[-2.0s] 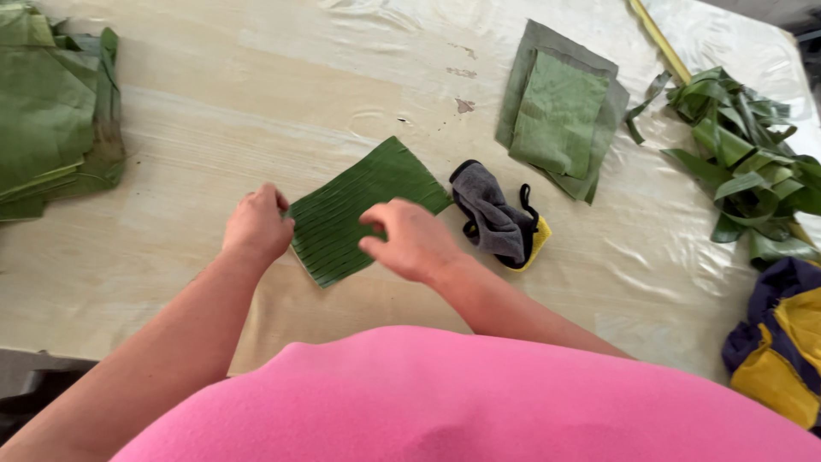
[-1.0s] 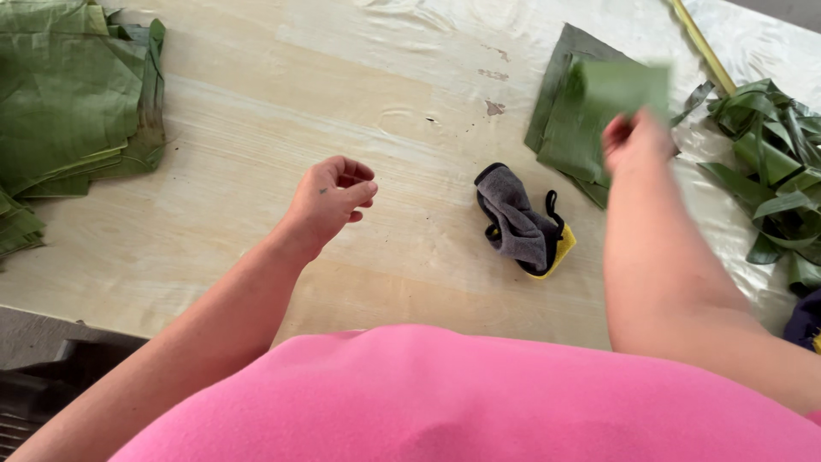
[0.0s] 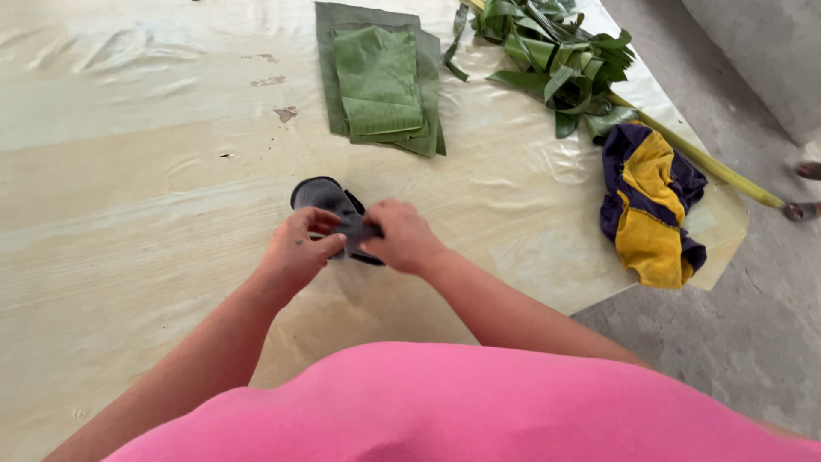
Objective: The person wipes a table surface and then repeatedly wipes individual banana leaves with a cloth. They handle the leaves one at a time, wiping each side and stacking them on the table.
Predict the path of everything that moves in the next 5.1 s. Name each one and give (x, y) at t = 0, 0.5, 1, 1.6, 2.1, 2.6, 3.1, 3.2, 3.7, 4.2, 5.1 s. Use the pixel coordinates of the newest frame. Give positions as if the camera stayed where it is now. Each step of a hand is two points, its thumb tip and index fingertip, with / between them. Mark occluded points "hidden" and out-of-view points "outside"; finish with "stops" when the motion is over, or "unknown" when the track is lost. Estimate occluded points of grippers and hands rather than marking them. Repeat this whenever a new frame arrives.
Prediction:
grey and yellow cloth: (339, 221) (242, 232) (62, 315) (107, 299) (103, 301) (112, 303) (189, 286) (215, 272) (234, 292) (388, 167) (278, 175)
torn banana leaf piece: hidden hidden hidden hidden hidden hidden outside outside outside (261, 190) (260, 256)
left hand: (338, 238)/(332, 223) (242, 207)/(243, 216) (33, 315)/(15, 304) outside outside outside (4, 362)/outside (6, 363)/outside outside (197, 202)/(165, 189) (224, 383)/(196, 335)
right hand: (362, 244)/(364, 226) (305, 168)/(292, 182) (178, 292)/(158, 258) (219, 337)/(160, 300) (220, 333)/(160, 301) (211, 305)/(168, 295) (253, 291)/(224, 232) (271, 289)/(245, 236) (294, 284)/(262, 270) (406, 129)/(406, 126) (292, 176)/(294, 172)

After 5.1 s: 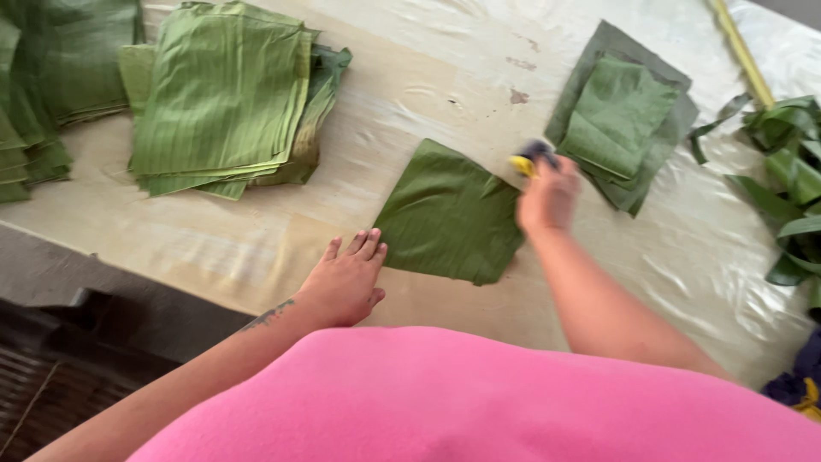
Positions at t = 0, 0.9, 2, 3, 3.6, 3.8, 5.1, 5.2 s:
grey and yellow cloth: (536, 160) (561, 192) (591, 167) (587, 206) stops
torn banana leaf piece: (449, 216) (457, 218) (471, 201) (507, 187) (697, 43) (645, 115) (634, 121) (634, 121)
square banana leaf piece: (223, 90) (223, 90) (223, 90) (223, 90) (223, 90) (223, 90) (223, 90) (239, 102)
left hand: (377, 295)/(377, 245) (387, 291)/(384, 256) (404, 175)/(415, 182) (520, 138)/(514, 174) (472, 192)/(470, 184) (450, 196)/(448, 186) (285, 178)/(253, 146) (279, 176)/(256, 150)
right hand: (521, 167)/(522, 164) (571, 207)/(574, 198) (584, 170)/(598, 152) (512, 188)/(504, 162) (715, 57)/(718, 48) (633, 146)/(627, 146) (532, 238)/(557, 198) (533, 238)/(558, 198)

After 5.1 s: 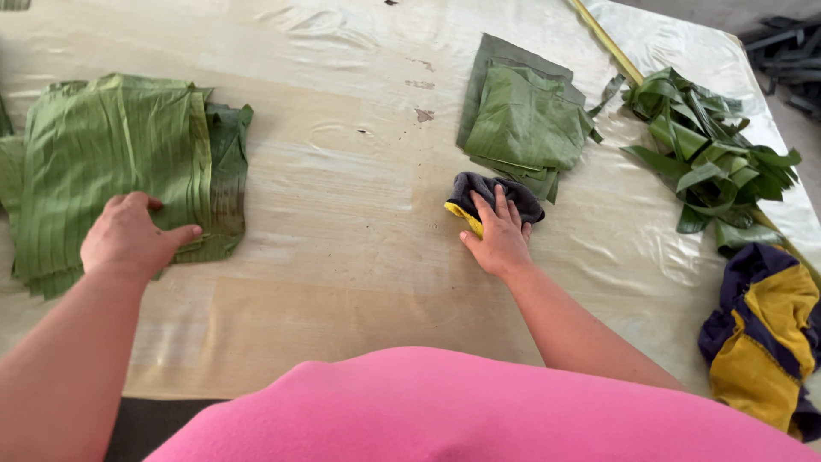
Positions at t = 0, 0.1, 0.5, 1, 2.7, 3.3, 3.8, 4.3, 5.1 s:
grey and yellow cloth: (494, 203) (494, 203) (494, 203) (494, 203) (423, 175) (376, 160) (400, 117) (497, 169) (490, 203)
square banana leaf piece: (110, 167) (110, 167) (98, 147) (233, 170) (368, 217) (360, 215) (362, 211) (376, 212) (357, 207)
left hand: (195, 233)/(151, 206) (188, 232)/(155, 209) (157, 167)/(154, 167) (237, 178)/(238, 181) (248, 241)/(231, 205) (353, 330)/(350, 270) (351, 333)/(349, 269) (318, 269)/(306, 237) unknown
right hand: (461, 236)/(475, 193) (462, 236)/(476, 193) (460, 235)/(472, 193) (458, 236)/(467, 192) (423, 195)/(423, 168) (389, 169)/(378, 164) (390, 115)/(391, 110) (500, 175)/(491, 156) (495, 212)/(491, 189)

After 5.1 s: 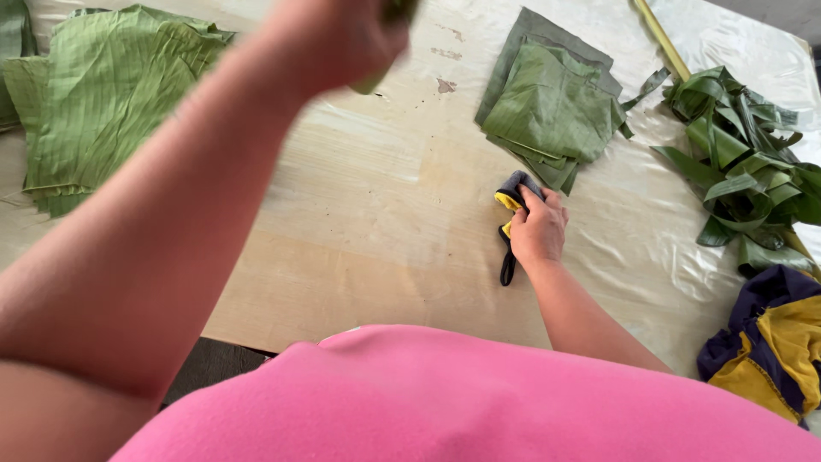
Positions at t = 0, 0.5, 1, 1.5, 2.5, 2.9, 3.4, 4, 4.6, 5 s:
grey and yellow cloth: (518, 203) (477, 160) (444, 105) (400, 94) (450, 242) (450, 242) (450, 242) (440, 231) (472, 223) (430, 183)
square banana leaf piece: (380, 186) (367, 180) (355, 179) (353, 188) (462, 106) (584, 50) (543, 97) stops
wrinkled banana leaf piece: (167, 80) (167, 80) (167, 80) (167, 80) (167, 80) (167, 80) (167, 80) (195, 132) (408, 154) (370, 221)
right hand: (521, 212)/(521, 188) (485, 173)/(482, 147) (435, 91)/(438, 92) (405, 91)/(396, 87) (484, 55)/(482, 49) (611, 69)/(608, 66) (555, 149)/(553, 148) (421, 244)/(431, 200) (481, 214)/(479, 193) (438, 187)/(437, 167)

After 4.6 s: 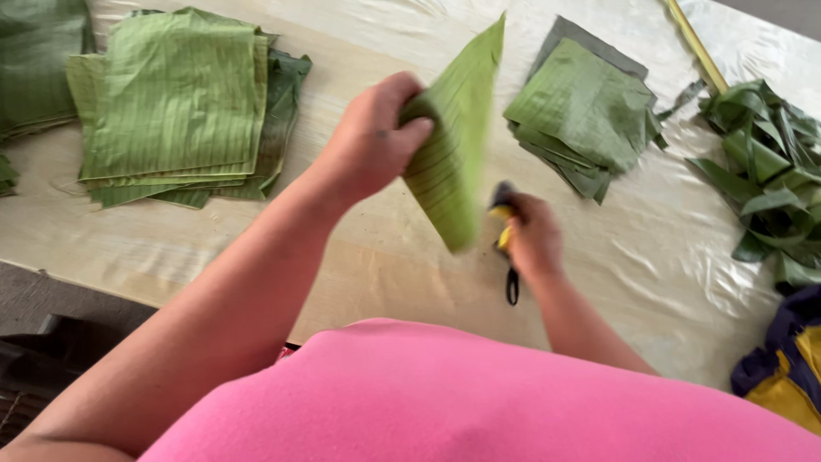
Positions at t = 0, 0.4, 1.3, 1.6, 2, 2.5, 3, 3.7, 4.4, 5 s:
grey and yellow cloth: (507, 221) (470, 177) (382, 201) (452, 134) (450, 116) (426, 160) (441, 162) (429, 176) (450, 173) (559, 192)
wrinkled banana leaf piece: (457, 139) (410, 212) (408, 208) (407, 211) (409, 209) (406, 210) (408, 214) (408, 215) (409, 218) (416, 215)
left hand: (424, 124)/(420, 113) (340, 223)/(330, 208) (372, 266)/(352, 207) (372, 271)/(351, 209) (373, 271)/(351, 208) (373, 271)/(352, 208) (376, 272)/(353, 209) (375, 272)/(352, 210) (374, 271)/(352, 208) (346, 243)/(320, 208)
right hand: (514, 215)/(513, 195) (473, 187)/(472, 166) (409, 202)/(388, 194) (456, 144)/(451, 131) (448, 112)/(455, 109) (455, 168)/(436, 155) (464, 185)/(438, 168) (462, 190)/(440, 165) (465, 181)/(445, 163) (553, 188)/(553, 164)

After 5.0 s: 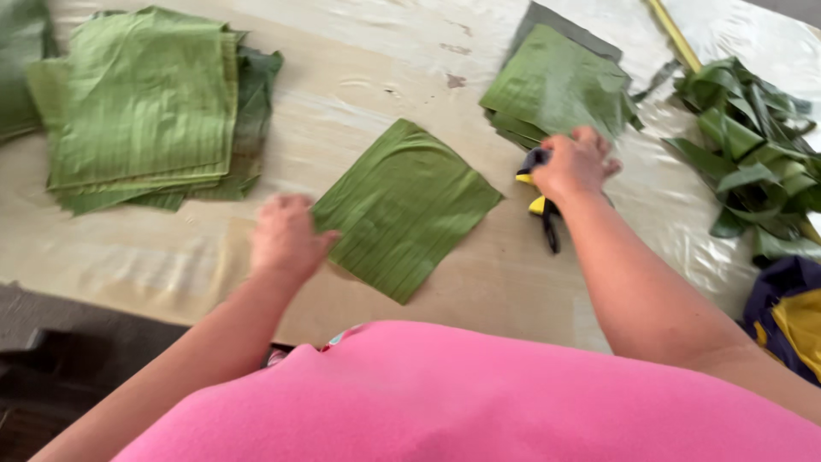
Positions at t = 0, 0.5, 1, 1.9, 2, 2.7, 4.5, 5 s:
grey and yellow cloth: (539, 177) (571, 202) (571, 202) (405, 214) (426, 169) (569, 184) (564, 243) (564, 243)
wrinkled banana leaf piece: (403, 208) (393, 216) (391, 111) (432, 185) (424, 195) (433, 207) hidden (589, 93)
left hand: (336, 240)/(308, 206) (313, 226)/(303, 220) (365, 193)/(361, 183) (377, 303)/(388, 248) (375, 305)/(387, 248) (361, 224)/(351, 199) (395, 206)/(396, 204) (398, 211)/(400, 209)
right hand: (540, 175)/(539, 151) (417, 144)/(426, 129) (510, 73)/(503, 62) (423, 212)/(405, 201) (434, 176)/(425, 170) (565, 204)/(562, 174) unknown

